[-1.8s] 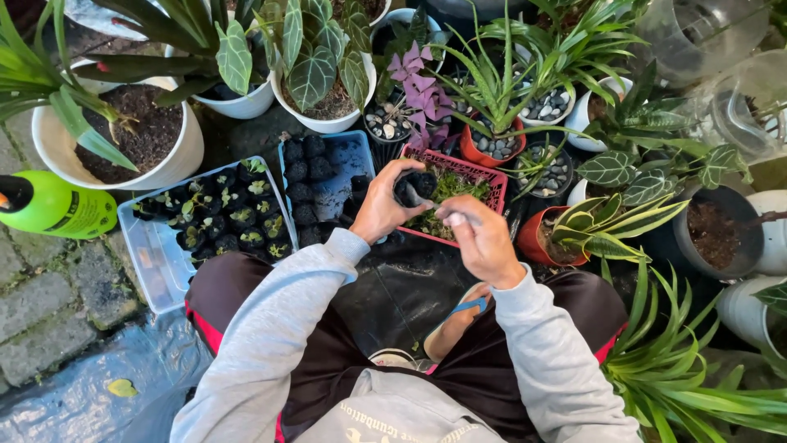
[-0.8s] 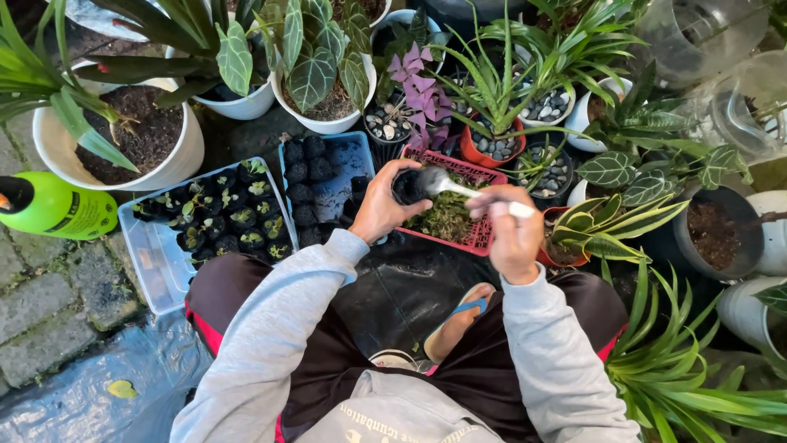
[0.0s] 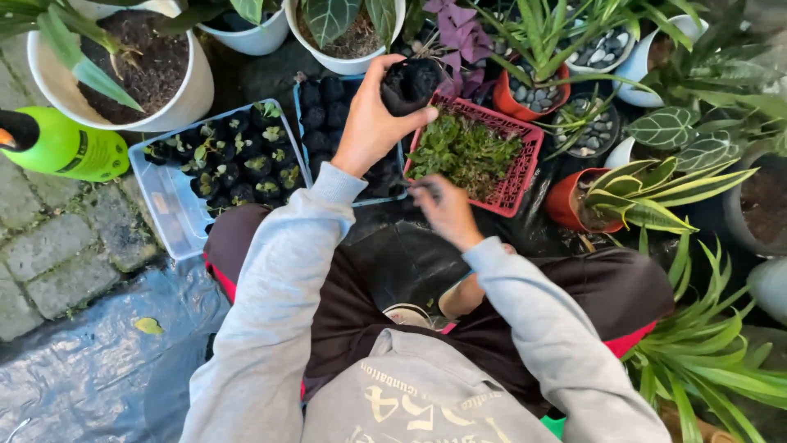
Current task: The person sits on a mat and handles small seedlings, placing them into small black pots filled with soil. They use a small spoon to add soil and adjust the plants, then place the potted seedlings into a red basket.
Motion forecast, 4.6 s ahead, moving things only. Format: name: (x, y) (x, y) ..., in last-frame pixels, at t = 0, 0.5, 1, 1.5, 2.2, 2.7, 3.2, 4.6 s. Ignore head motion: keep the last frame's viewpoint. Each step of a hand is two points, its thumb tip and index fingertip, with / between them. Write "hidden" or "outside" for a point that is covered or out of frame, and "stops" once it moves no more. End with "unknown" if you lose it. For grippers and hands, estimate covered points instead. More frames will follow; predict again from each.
small black pot of soil: (411, 86) (396, 80) (404, 81) (401, 76) (402, 78) (405, 82) (414, 94) (468, 165)
small metal spoon: (416, 186) (385, 204) (397, 192) (397, 192) (397, 192) (397, 192) (397, 192) hidden
left hand: (435, 110)/(405, 62) (419, 103)/(393, 57) (431, 102)/(408, 61) (428, 98)/(405, 55) (429, 100)/(406, 58) (431, 103)/(409, 61) (436, 120)/(420, 72) (479, 192)/(485, 144)
right hand: (418, 189)/(415, 186) (386, 224)/(386, 206) (422, 210)/(424, 207) (513, 180)/(517, 175) (504, 177)/(505, 174) (508, 184)/(506, 179) (528, 163)/(526, 156) (490, 154)/(488, 145)

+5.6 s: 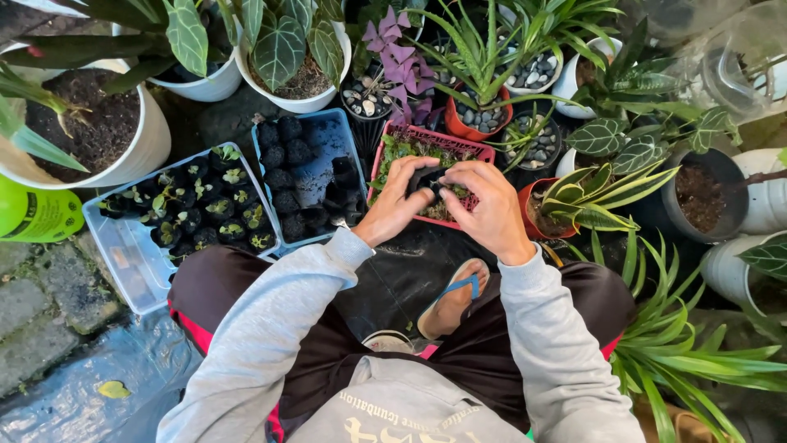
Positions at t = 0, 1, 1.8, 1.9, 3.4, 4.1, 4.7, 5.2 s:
small pale-leaved seedling: (435, 185) (432, 186) (438, 185) (438, 186) (433, 166) stops
left hand: (433, 195)/(437, 163) (421, 182)/(436, 159) (423, 180)/(435, 157) (424, 181)/(436, 159) (434, 201)/(427, 152) stops
right hand: (443, 190)/(442, 179) (439, 190)/(440, 173) (441, 195)/(442, 174) (441, 196)/(442, 171) (433, 200)/(429, 185) stops

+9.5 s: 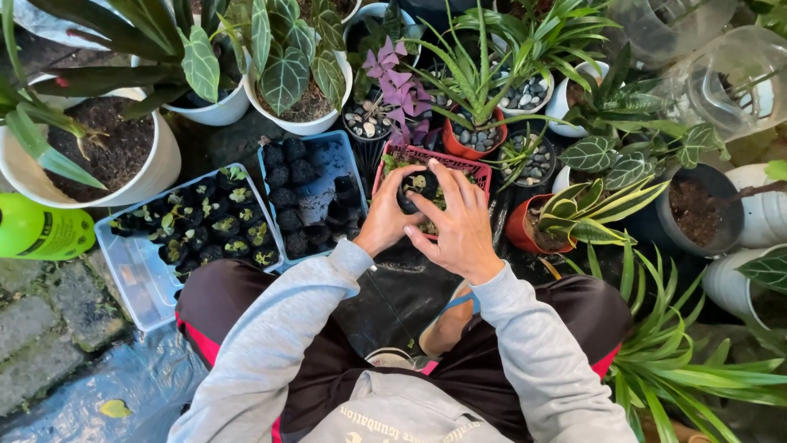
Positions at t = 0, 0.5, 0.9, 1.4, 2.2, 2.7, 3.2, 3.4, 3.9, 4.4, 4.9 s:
small black pot of soil: (419, 192) (420, 196) (422, 197) (418, 194) (332, 144) (280, 136) (283, 136) (286, 138) (293, 136) stops
small metal spoon: hidden hidden hidden hidden (358, 255) (340, 237) (340, 226) (341, 221) (344, 223) (348, 225) (352, 229)
small pale-leaved seedling: (418, 182) (425, 185) (420, 189) (417, 181) (323, 125) (270, 117) (274, 117) (278, 118) (286, 117) (290, 118) (293, 120)
left hand: (429, 214)/(424, 168) (433, 215)/(422, 170) (431, 217)/(425, 169) (431, 211)/(420, 165) (352, 160)/(327, 119) (300, 151)/(267, 110) (304, 153)/(271, 114) (309, 157)/(276, 117) (313, 155)/(280, 114) (315, 157)/(285, 114) (318, 160)/(286, 117)
right hand: (406, 225)/(412, 195) (427, 212)/(434, 181) (421, 216)/(427, 191) (422, 213)/(428, 183) (378, 273)/(384, 258) (351, 245)/(349, 242) (346, 228)/(343, 221) (347, 226)/(344, 218) (359, 222)/(357, 219) (358, 221)/(355, 223) (370, 225)/(363, 227)

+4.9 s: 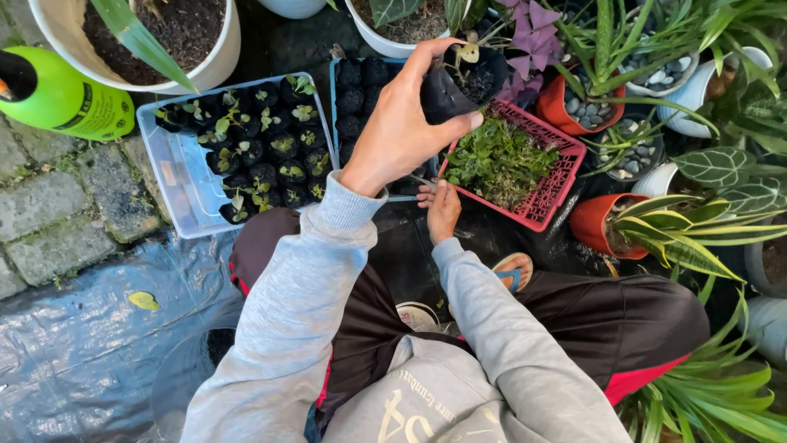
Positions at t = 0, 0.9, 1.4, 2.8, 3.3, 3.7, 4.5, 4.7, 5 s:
small black pot of soil: (464, 82) (491, 118) (519, 160) (491, 109) (480, 104) (487, 105) stops
small metal spoon: (421, 180) (545, 172) (601, 190) hidden hidden hidden hidden hidden (435, 179)
small pale-leaved seedling: (467, 55) (491, 97) hidden (494, 83) (481, 76) (491, 78) (493, 82) (490, 81) (486, 81)
left hand: (478, 118)/(458, 48) (505, 159)/(505, 85) (527, 194)/(535, 133) (508, 137)/(497, 77) (495, 132)/(482, 66) (502, 135)/(489, 67) (504, 139)/(495, 72) (503, 137)/(492, 72) (500, 137)/(487, 71)
right hand: (444, 181)/(432, 180) (605, 190)/(578, 177) (687, 220)/(638, 199) (507, 193)/(497, 183) (430, 178)/(427, 182) (439, 175)/(432, 185) (433, 178)/(425, 171) (437, 177)/(433, 169) (452, 177)/(438, 175)

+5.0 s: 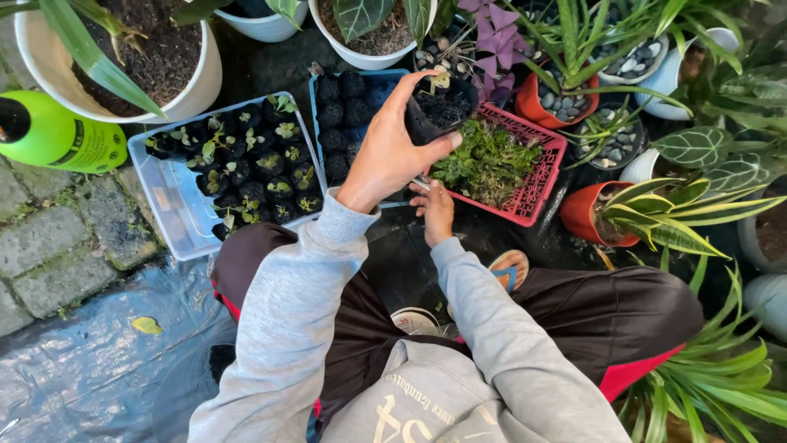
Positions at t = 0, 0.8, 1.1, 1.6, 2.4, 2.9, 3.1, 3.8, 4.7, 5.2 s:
small black pot of soil: (440, 108) (476, 134) (488, 144) (504, 146) (481, 120) (480, 124) (504, 143) (514, 174) stops
small metal spoon: (419, 183) (596, 169) (580, 168) (578, 161) (475, 185) hidden hidden hidden hidden hidden
small pale-leaved seedling: (439, 81) (479, 112) (483, 128) (482, 120) (480, 107) (474, 120) (493, 146) (517, 168) (520, 173) (531, 176)
left hand: (458, 134)/(440, 72) (482, 156)/(487, 96) (491, 163)/(503, 117) (493, 168)/(508, 143) (481, 144)/(490, 71) (480, 148)/(486, 101) (496, 166)/(513, 132) (507, 194)/(523, 155) stops
right hand: (435, 180)/(422, 179) (690, 192)/(644, 178) (685, 182)/(637, 172) (640, 184)/(606, 170) (510, 196)/(496, 193) (443, 181)/(453, 170) (550, 157)/(547, 141) (528, 186)/(533, 154) (528, 179)/(537, 175) (533, 191)/(532, 160)

